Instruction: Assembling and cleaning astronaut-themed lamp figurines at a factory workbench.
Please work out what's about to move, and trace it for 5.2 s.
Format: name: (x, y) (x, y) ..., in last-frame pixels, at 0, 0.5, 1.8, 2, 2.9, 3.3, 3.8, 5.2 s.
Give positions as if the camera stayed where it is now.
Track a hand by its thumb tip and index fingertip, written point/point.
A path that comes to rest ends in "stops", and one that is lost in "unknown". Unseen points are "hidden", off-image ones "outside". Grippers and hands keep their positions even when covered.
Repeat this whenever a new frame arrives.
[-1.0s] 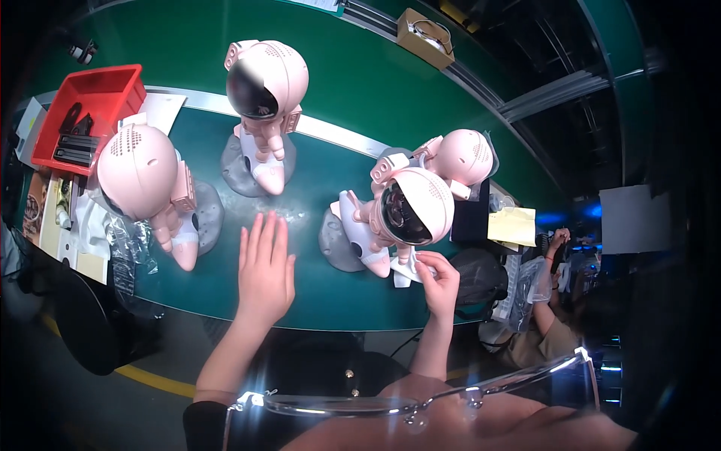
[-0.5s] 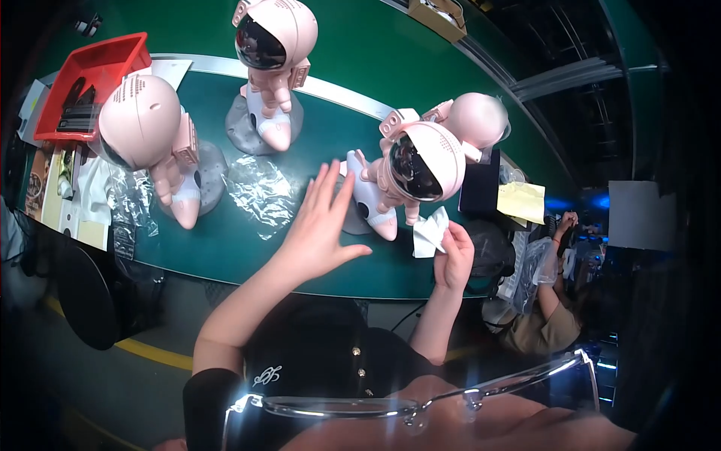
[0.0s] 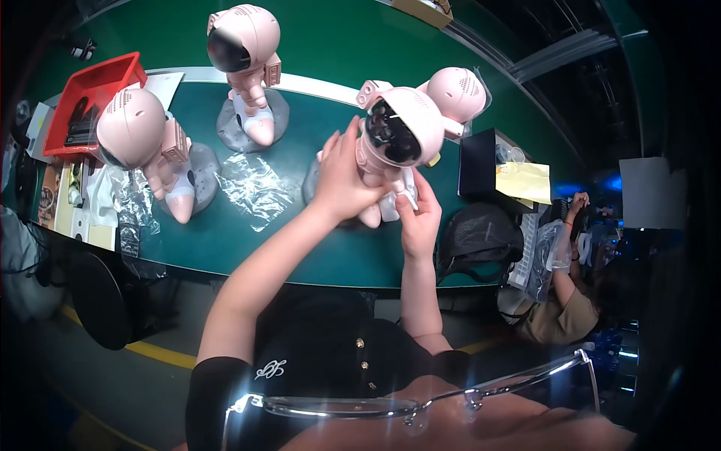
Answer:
pink astronaut lamp figurine: (377, 160) (374, 177) (373, 192) (382, 193) (446, 177) (469, 164) (384, 31) outside
white wiping cloth: (400, 197) (389, 228) (387, 246) (399, 242) (412, 227) (383, 196) (396, 218) (399, 216)
left hand: (395, 188)/(357, 118) (384, 209)/(343, 136) (385, 226)/(350, 157) (388, 227)/(353, 156) (377, 167)/(379, 137) (362, 144)/(361, 109) (346, 35)/(336, 18) (250, 96)/(214, 90)
right hand: (398, 195)/(408, 165) (400, 217)/(397, 196) (398, 235)/(398, 214) (408, 234)/(412, 213) (423, 225)/(427, 211) (383, 217)/(383, 207) (403, 226)/(403, 219) (405, 222)/(405, 215)

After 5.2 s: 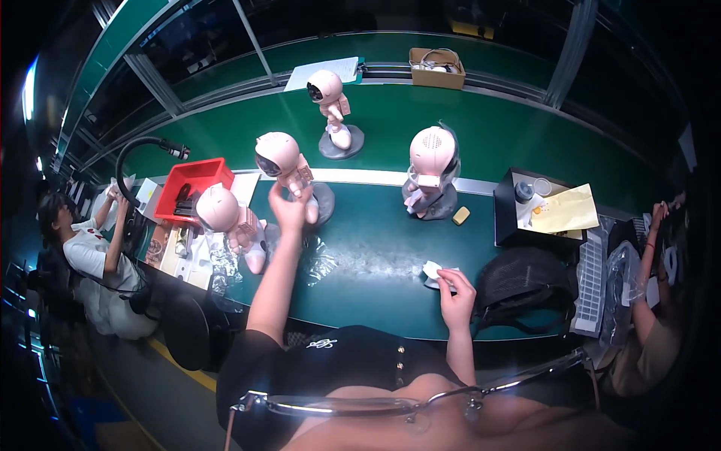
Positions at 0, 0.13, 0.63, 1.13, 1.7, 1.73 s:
pink astronaut lamp figurine: (292, 178) (290, 176) (403, 105) (468, 112) stops
white wiping cloth: (436, 274) (435, 274) (437, 274) (438, 273) (437, 271) (417, 271)
left hand: (308, 189)/(282, 185) (316, 188)/(300, 177) (410, 123)/(404, 113) (481, 134)/(476, 114) (451, 143)/(445, 119) (430, 139)/(424, 118)

